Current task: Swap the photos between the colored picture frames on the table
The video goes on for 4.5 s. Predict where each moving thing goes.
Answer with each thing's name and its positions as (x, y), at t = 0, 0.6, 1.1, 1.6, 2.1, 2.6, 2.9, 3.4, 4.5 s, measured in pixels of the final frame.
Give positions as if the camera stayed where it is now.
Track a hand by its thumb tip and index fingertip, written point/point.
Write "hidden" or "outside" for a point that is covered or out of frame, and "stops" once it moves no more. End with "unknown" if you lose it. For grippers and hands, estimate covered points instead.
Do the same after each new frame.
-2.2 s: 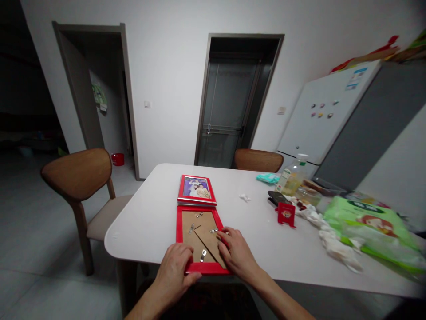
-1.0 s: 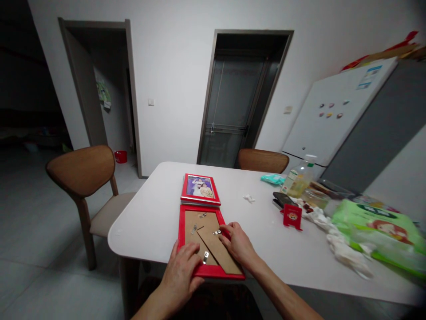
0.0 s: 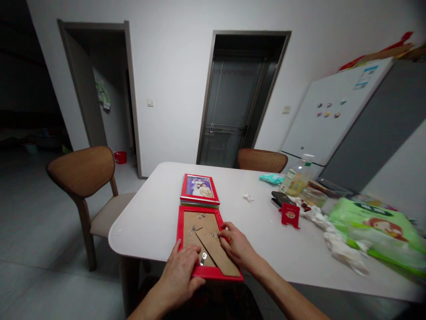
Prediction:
red picture frame with red-dress couple photo: (205, 242) (204, 241) (203, 241) (202, 240) (200, 241) (202, 243) (203, 243) (202, 243) (228, 221)
left hand: (203, 283)/(203, 267) (201, 281)/(199, 267) (201, 279)/(197, 266) (198, 279)/(196, 268) (199, 281)/(197, 268) (197, 285)/(196, 271) (198, 285)/(197, 272) (197, 285)/(198, 272) (231, 258)/(226, 247)
right hand: (221, 235)/(216, 238) (220, 246)/(213, 241) (207, 272)/(202, 268) (203, 240)/(197, 234) (190, 232)/(186, 235) (204, 218)/(202, 219) (201, 216)/(199, 218) (199, 214)/(199, 216) (229, 232)/(218, 228)

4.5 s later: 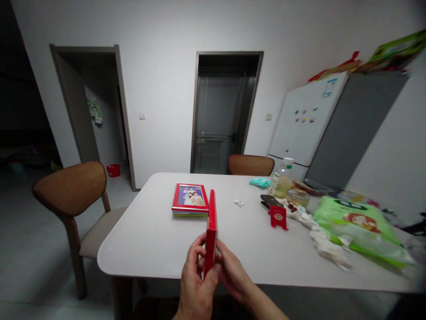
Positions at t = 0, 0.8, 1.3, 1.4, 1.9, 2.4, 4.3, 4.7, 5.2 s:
red picture frame with red-dress couple photo: (212, 229) (252, 239) stops
red picture frame for purple wedding photo: (190, 197) (190, 197) (190, 197) (189, 197) (194, 224) (191, 249) (192, 250) stops
purple wedding photo with cream back: (190, 196) (190, 196) (190, 196) (190, 196) (195, 220) hidden hidden hidden hidden
left hand: (216, 266)/(211, 256) (240, 267)/(239, 252) (194, 229)/(191, 226) (192, 227)/(188, 226) (186, 224)/(185, 220) (196, 290)/(208, 261) (164, 288)/(160, 272) (189, 294)/(185, 263) (189, 294)/(184, 263)
right hand: (217, 241)/(208, 238) (266, 230)/(264, 226) (197, 214)/(195, 204) (197, 213)/(194, 208) (196, 234)/(195, 222) (212, 233)/(208, 220) (180, 238)/(180, 240) (192, 227)/(190, 226) (197, 253)/(196, 245)

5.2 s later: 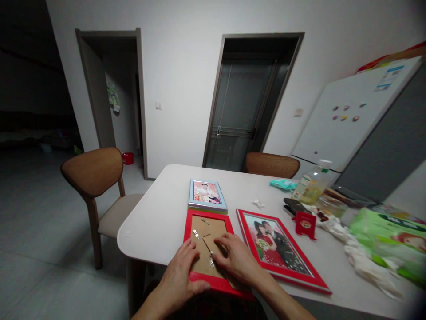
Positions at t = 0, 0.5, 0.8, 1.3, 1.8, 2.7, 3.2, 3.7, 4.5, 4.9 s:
red picture frame for purple wedding photo: (212, 249) (214, 249) (216, 259) (215, 250) stops
brown cardboard backing of red frame: (211, 247) (219, 247) (215, 241) (163, 235) (159, 237) stops
purple wedding photo with cream back: hidden hidden hidden (214, 248) (216, 241) (182, 240) (184, 242) (179, 231) (220, 245) (215, 243)
left hand: (208, 289)/(202, 257) (202, 288)/(198, 244) (195, 242)/(191, 229) (147, 230)/(148, 224) (211, 271)/(208, 240) (164, 256)/(163, 240) (174, 265)/(174, 246) (178, 258)/(189, 233) (201, 267)/(200, 243) (203, 277)/(206, 255)
right hand: (216, 250)/(213, 241) (218, 251)/(213, 230) (214, 247)/(209, 227) (232, 243)/(229, 233) (234, 233)/(236, 215) (232, 238)/(228, 231) (228, 236)/(225, 226) (194, 227)/(198, 207) (236, 236)/(229, 222) (230, 233)/(222, 224)

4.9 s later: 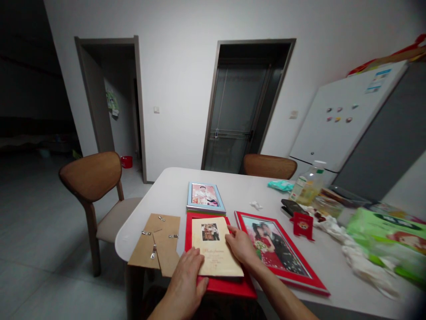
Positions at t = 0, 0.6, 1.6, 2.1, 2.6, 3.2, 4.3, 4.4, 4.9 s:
red picture frame for purple wedding photo: (214, 252) (214, 252) (212, 248) (208, 247) stops
brown cardboard backing of red frame: (158, 242) (159, 241) (210, 250) (213, 247) (210, 246) (209, 247) (209, 245) (207, 245) (205, 248)
left hand: (201, 280)/(204, 258) (169, 278)/(177, 249) (205, 281)/(206, 255) (207, 278)/(207, 260) (207, 294)/(205, 278) (205, 295)/(205, 277) (207, 293)/(205, 268) (207, 291)/(204, 272) (206, 292)/(201, 275)
right hand: (228, 236)/(221, 226) (215, 239)/(212, 232) (234, 272)/(222, 250) (229, 271)/(219, 254) (228, 267)/(218, 247) (224, 265)/(217, 256) (211, 267)/(201, 263) (209, 273)/(203, 270) (210, 264)/(201, 256)

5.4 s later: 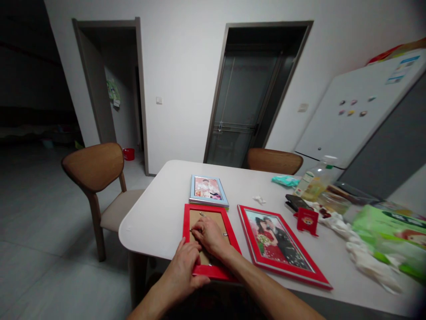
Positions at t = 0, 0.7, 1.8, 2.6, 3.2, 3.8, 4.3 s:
red picture frame for purple wedding photo: (208, 240) (208, 242) (213, 246) (279, 224) (277, 235) stops
purple wedding photo with cream back: hidden hidden hidden (279, 222) (277, 234) stops
light blue picture frame: (208, 190) (208, 190) (208, 190) (208, 190) (208, 190) (207, 192) (204, 211)
pink wedding photo with cream back: (208, 189) (208, 189) (208, 189) (208, 189) (208, 189) (208, 191) (208, 211)
left hand: (207, 283)/(203, 266) (208, 286)/(203, 267) (212, 293)/(217, 271) (255, 238)/(239, 215) (243, 254)/(236, 232) (203, 217)/(199, 215) (209, 222)/(206, 210)
right hand: (193, 229)/(193, 235) (195, 226)/(193, 226) (224, 213)/(221, 217) (287, 223)/(284, 214) (287, 225)/(283, 217) (209, 206)/(206, 203) (214, 217)/(212, 202)

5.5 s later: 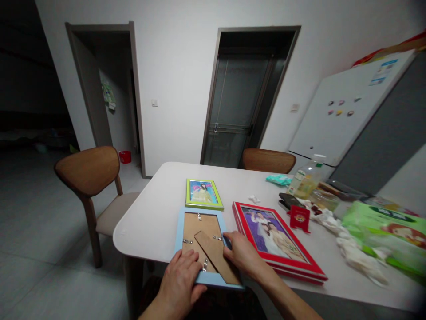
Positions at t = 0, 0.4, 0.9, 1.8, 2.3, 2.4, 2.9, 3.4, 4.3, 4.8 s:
light blue picture frame: (204, 245) (205, 245) (203, 240) (203, 241) (204, 242) (204, 242) (205, 244) (205, 243) (206, 237) (207, 237)
brown cardboard backing of blue frame: (204, 244) (205, 244) (202, 238) (203, 238) (203, 241) (203, 240) (204, 243) (204, 233) (158, 233) (155, 234)
pink wedding photo with cream back: hidden hidden hidden hidden hidden hidden hidden hidden (205, 235) (201, 226)
left hand: (200, 288)/(206, 269) (200, 289)/(202, 272) (197, 282)/(198, 266) (197, 282)/(197, 269) (196, 284)/(197, 268) (196, 284)/(197, 268) (197, 285)/(197, 269) (199, 268)/(197, 245) (147, 228)/(146, 220) (218, 256)/(226, 234)
right hand: (228, 247)/(222, 240) (222, 236)/(216, 236) (207, 262)/(200, 261) (186, 234)/(185, 236) (198, 218)/(197, 221) (201, 216)/(200, 219) (203, 221)/(201, 217) (209, 238)/(205, 226) (225, 231)/(224, 216) (219, 221)/(226, 205)

